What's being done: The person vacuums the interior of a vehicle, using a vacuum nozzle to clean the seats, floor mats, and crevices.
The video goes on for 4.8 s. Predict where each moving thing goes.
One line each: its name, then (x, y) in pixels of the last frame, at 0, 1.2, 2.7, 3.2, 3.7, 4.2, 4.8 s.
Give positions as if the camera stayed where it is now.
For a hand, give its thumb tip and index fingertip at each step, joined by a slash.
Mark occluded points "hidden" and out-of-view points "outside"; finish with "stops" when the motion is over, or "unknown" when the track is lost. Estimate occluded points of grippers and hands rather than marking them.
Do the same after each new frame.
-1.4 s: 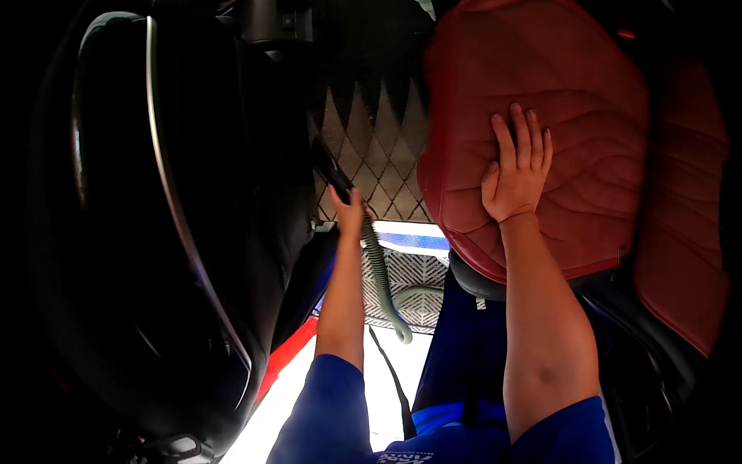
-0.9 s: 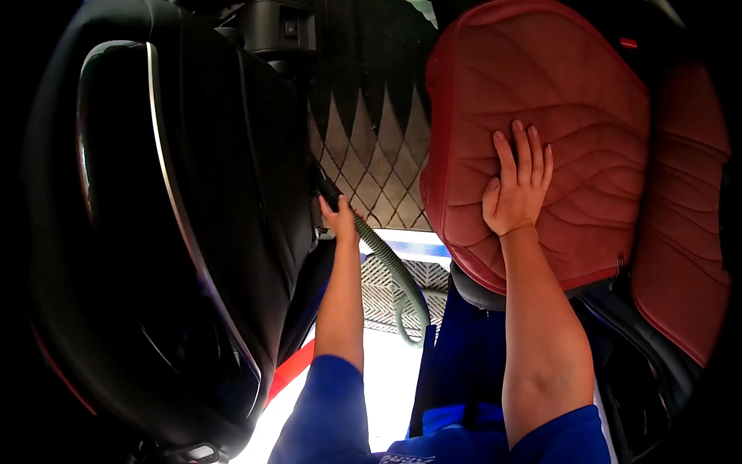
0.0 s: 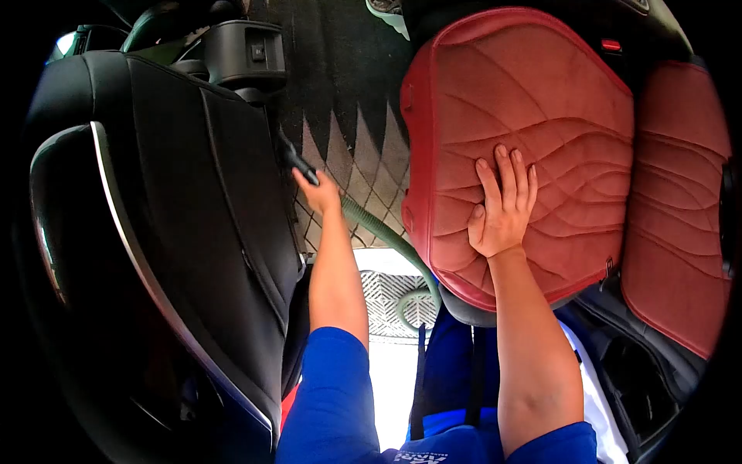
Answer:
black vacuum nozzle with green hose: (300, 165) (341, 142) (320, 126) (348, 134) (397, 109) (406, 150) (411, 195)
left hand: (320, 175)/(294, 173) (381, 157)/(350, 147) (335, 137)/(309, 126) (353, 153)/(328, 135) (403, 126)/(386, 96) (411, 178)/(399, 141) (411, 249)/(401, 215)

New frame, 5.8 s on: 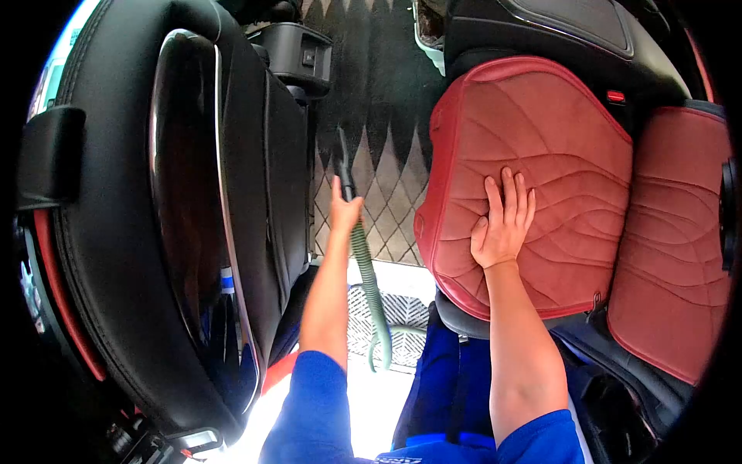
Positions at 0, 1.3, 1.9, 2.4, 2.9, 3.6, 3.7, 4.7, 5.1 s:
black vacuum nozzle with green hose: (345, 172) (394, 260) (356, 236) (358, 232) (360, 261) (375, 207) (415, 224) (367, 147) (387, 168)
left hand: (372, 201)/(345, 176) (384, 294)/(376, 259) (353, 259)/(333, 226) (357, 257)/(334, 229) (353, 290)/(332, 258) (406, 256)/(384, 225) (424, 291)/(412, 254) (395, 178)/(370, 147) (382, 197)/(369, 155)

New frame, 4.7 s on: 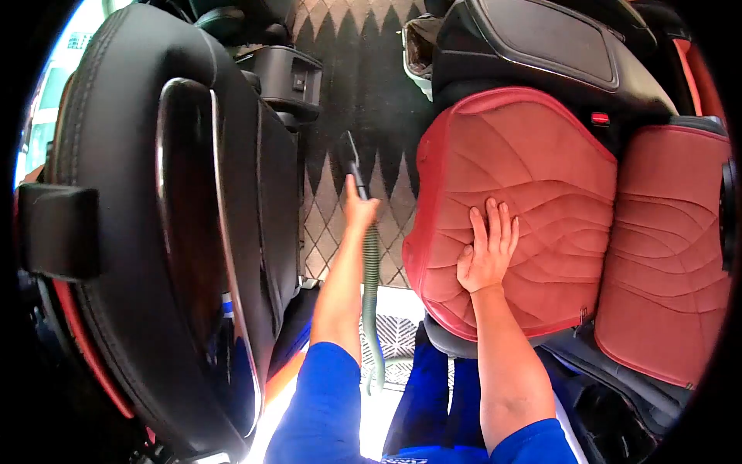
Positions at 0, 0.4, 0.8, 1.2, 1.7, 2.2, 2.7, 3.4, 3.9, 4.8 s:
black vacuum nozzle with green hose: (356, 172) (376, 194) (410, 153) (407, 200) (396, 312) (380, 295) (386, 277) (393, 198) (396, 190) hidden
left hand: (384, 202)/(359, 172) (371, 223)/(358, 181) (410, 206)/(402, 168) (394, 224)/(401, 184) (378, 349)/(384, 315) (386, 353)/(376, 319) (383, 343)/(369, 310) (409, 255)/(400, 257) (417, 252)/(395, 248) unknown
right hand: (469, 239)/(472, 203) (466, 239)/(470, 204) (468, 240)/(470, 206) (470, 240)/(474, 206) (468, 243)/(470, 207) (466, 242)/(468, 213) (465, 243)/(471, 214) (532, 209)/(561, 188) (534, 196)/(558, 181) unknown

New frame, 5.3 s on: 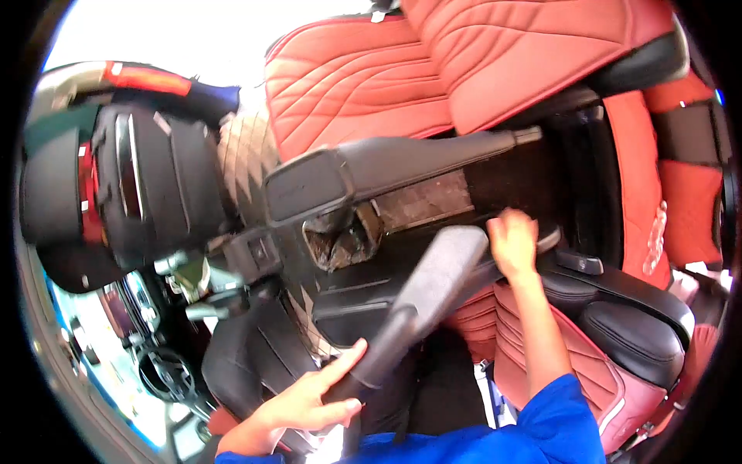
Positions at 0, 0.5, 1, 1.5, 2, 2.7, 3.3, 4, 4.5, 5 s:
black vacuum nozzle with green hose: (412, 311) (598, 188) (623, 99) (615, 101) (684, 99) (612, 22) (629, 67) (620, 47) (609, 19) (629, 54)
left hand: (359, 402)/(358, 337) (589, 174)/(574, 173) (622, 120)/(596, 93) unknown
right hand: (482, 224)/(493, 222) (509, 232)/(500, 229) (579, 178)/(561, 159) (620, 97)/(609, 111) (691, 96)/(685, 82) (615, 27)/(605, 21) (635, 85)/(629, 79) (629, 68)/(620, 56) (610, 17)/(605, 16) (629, 49)/(624, 48)

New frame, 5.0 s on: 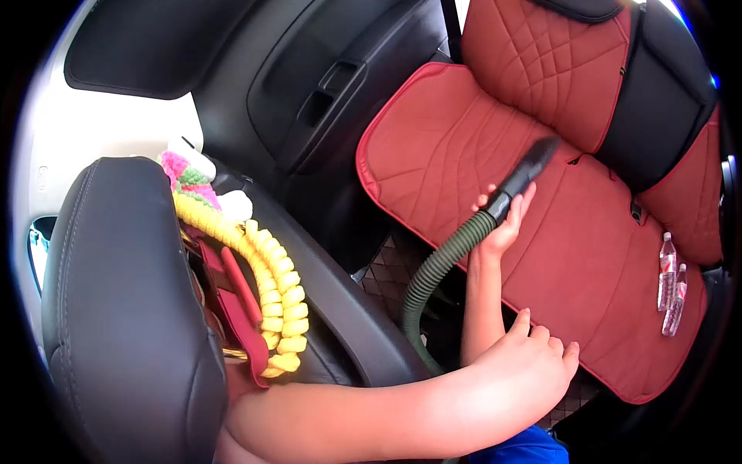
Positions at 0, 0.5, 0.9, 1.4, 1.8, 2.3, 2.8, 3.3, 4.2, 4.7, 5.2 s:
black vacuum nozzle with green hose: (519, 180) (474, 186) (494, 223) (414, 187) (482, 230) (495, 239) (402, 28) (351, 61) (422, 126) (613, 184) (613, 219)
left hand: (535, 383)/(566, 339) (532, 382)/(567, 340) (530, 385)/(562, 344) (531, 387)/(562, 347) (537, 390)/(559, 351) (533, 394)/(556, 354) (563, 398)/(585, 369) (581, 399)/(608, 362) (596, 344)/(625, 282) (597, 275)/(553, 184) (597, 309)/(568, 237)
right hand: (511, 181)/(512, 166) (471, 192)/(468, 183) (503, 235)/(500, 222) (448, 206)/(440, 194) (478, 249)/(479, 222) (515, 267)/(507, 247) (421, 20)/(384, 23) (361, 62)/(334, 74) (488, 167)/(461, 126) (552, 292)/(586, 246) (631, 126)/(616, 108)

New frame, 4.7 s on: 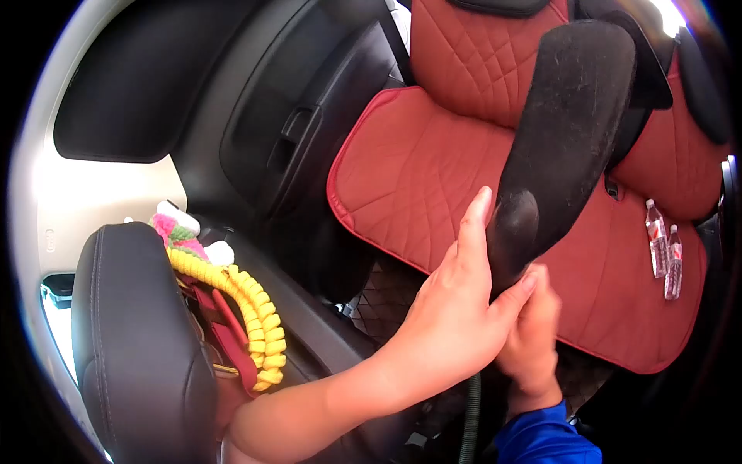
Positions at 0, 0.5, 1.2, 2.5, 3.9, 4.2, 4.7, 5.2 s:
black vacuum nozzle with green hose: (545, 174) (549, 209) (514, 297) (534, 300) (509, 304) (492, 224) (286, 225) (496, 163)
left hand: (534, 268)/(477, 191) (545, 299)/(506, 236) (522, 313)/(529, 245) (528, 315)/(536, 263) (519, 297)/(538, 190) (552, 310)/(513, 216) (577, 347)/(552, 279) (504, 393)/(522, 351)
right hand: (506, 289)/(535, 239) (574, 107)/(557, 94) (302, 119)/(296, 112) (296, 130)/(288, 103) (402, 169)/(374, 146) (489, 248)/(492, 190) (290, 240)/(292, 221) (508, 166)/(487, 178)

